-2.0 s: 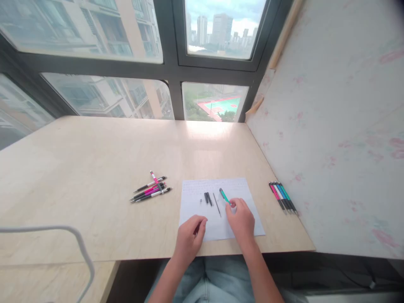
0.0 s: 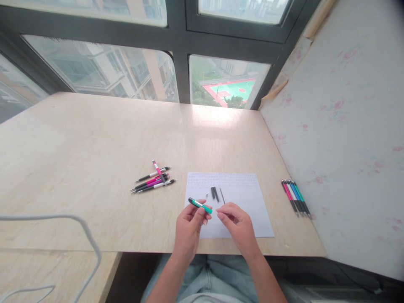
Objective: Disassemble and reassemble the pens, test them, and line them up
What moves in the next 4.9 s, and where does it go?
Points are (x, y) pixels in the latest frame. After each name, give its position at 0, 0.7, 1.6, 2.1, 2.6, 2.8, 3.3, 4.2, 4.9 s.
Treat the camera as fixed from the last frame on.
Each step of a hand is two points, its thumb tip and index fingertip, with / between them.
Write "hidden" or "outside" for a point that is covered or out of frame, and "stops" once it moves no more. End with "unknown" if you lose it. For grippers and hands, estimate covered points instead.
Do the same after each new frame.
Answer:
green pen barrel: (201, 206) (205, 210) (193, 207) (191, 205) (192, 204) (201, 207) (201, 207) stops
thin ink refill: (222, 196) (222, 196) (224, 198) (222, 199) (216, 212) stops
left hand: (204, 207)/(204, 202) (207, 211)/(210, 210) (195, 207)/(196, 206) (192, 205)/(192, 204) (194, 205)/(197, 203) (205, 208)/(206, 206) (206, 210)/(208, 207) (202, 208)/(204, 206) (202, 209)/(203, 206)
right hand: (219, 214)/(215, 215) (220, 217)/(216, 220) (230, 210)/(229, 213) (231, 211)/(229, 210) (232, 219)/(228, 219) (230, 220)/(224, 220) (228, 217)/(227, 226) (225, 202)/(220, 192) (228, 203)/(222, 200)

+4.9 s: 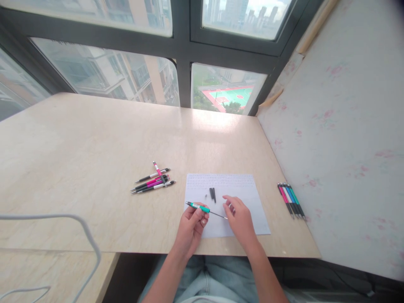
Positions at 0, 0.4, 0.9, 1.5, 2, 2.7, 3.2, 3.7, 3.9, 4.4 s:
slim black pen tube: (215, 195) (215, 195) (215, 195) (215, 195) (215, 195) (220, 194) (229, 199) (234, 211) (238, 214) (233, 211)
right hand: (227, 205)/(221, 202) (234, 211)/(233, 213) (231, 212)/(229, 212) (222, 215)/(220, 214) (220, 206)/(218, 200) (223, 201)/(223, 203) (232, 205)/(232, 201) (240, 212)/(238, 211) (244, 215)/(242, 214) (240, 214)/(237, 214)

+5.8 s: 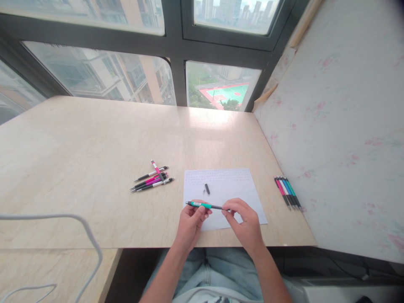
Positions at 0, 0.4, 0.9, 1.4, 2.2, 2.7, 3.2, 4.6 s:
black rubber grip sleeve: (207, 189) (207, 189) (207, 189) (207, 189) (207, 189) (207, 189) (207, 189) (227, 196)
right hand: (226, 211)/(223, 211) (227, 210)/(224, 210) (229, 207)/(230, 222) (225, 209)/(222, 213) (226, 210)/(226, 218) (226, 209)/(228, 226) (238, 201)/(226, 212) (231, 201)/(227, 198)

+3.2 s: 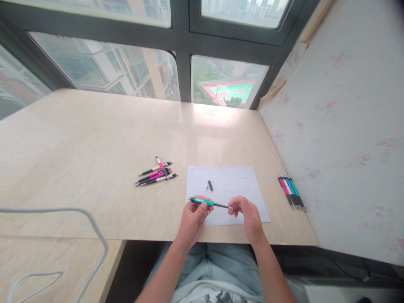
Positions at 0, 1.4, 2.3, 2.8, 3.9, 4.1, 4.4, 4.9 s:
black rubber grip sleeve: (210, 185) (230, 193) (237, 206) (233, 206) (217, 202) stops
silver pen tip cone: (207, 188) (207, 188) (207, 188) (207, 188) (207, 188) (207, 188) (216, 193) (234, 203)
right hand: (241, 198)/(228, 208) (232, 198)/(229, 195) (242, 208)/(239, 207) (239, 208)/(236, 207) (223, 195)/(218, 190) (210, 190)/(206, 186) (212, 192)/(209, 195) (236, 204)/(235, 202)

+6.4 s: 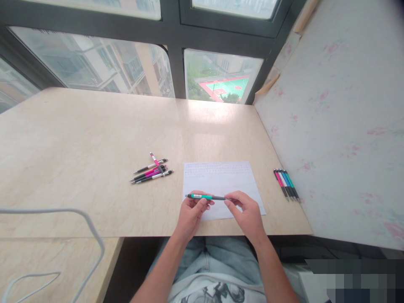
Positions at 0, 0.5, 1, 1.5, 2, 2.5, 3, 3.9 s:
green pen barrel: (199, 197) (202, 198) (199, 196) (198, 195) (199, 194) (206, 195) (235, 186) (233, 173)
black rubber grip sleeve: (218, 198) (220, 203) (217, 200) (216, 200) (218, 200) (217, 206) (223, 201) (221, 182)
silver pen tip cone: (226, 199) hidden hidden hidden hidden hidden (219, 206) (215, 186)
left hand: (207, 199)/(206, 196) (209, 201)/(209, 199) (206, 199)/(205, 196) (205, 198)/(204, 195) (206, 197)/(205, 194) (212, 201)/(210, 194) (206, 198)/(208, 195) (194, 195)/(198, 190)
right hand: (228, 201)/(225, 200) (229, 197)/(227, 193) (227, 199)/(226, 211) (226, 200)/(227, 212) (231, 197)/(223, 200) (219, 210)/(214, 201) (225, 196)/(225, 193) (228, 178)/(241, 164)

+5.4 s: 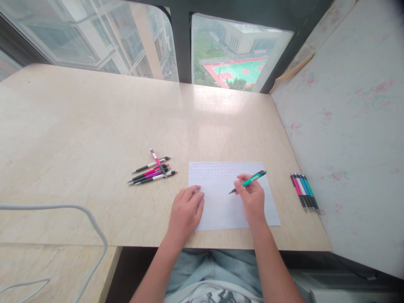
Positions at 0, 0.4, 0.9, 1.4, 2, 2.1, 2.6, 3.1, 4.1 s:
green pen barrel: (254, 178) (241, 187) (237, 187) (236, 187) (236, 186) (236, 186) (252, 185) (266, 200) (258, 196)
black rubber grip sleeve: (237, 189) hidden hidden hidden hidden hidden (234, 172) (245, 192) (245, 212)
silver pen tip cone: (231, 192) hidden hidden hidden hidden hidden (229, 169) (239, 190) (241, 219)
right hand: (236, 182)/(240, 176) (222, 176)/(218, 177) (217, 177)/(220, 184) (218, 176)/(221, 185) (220, 176)/(222, 184) (220, 176)/(222, 185) (237, 170)/(232, 173) (249, 196)/(259, 177) (252, 210)/(266, 184)

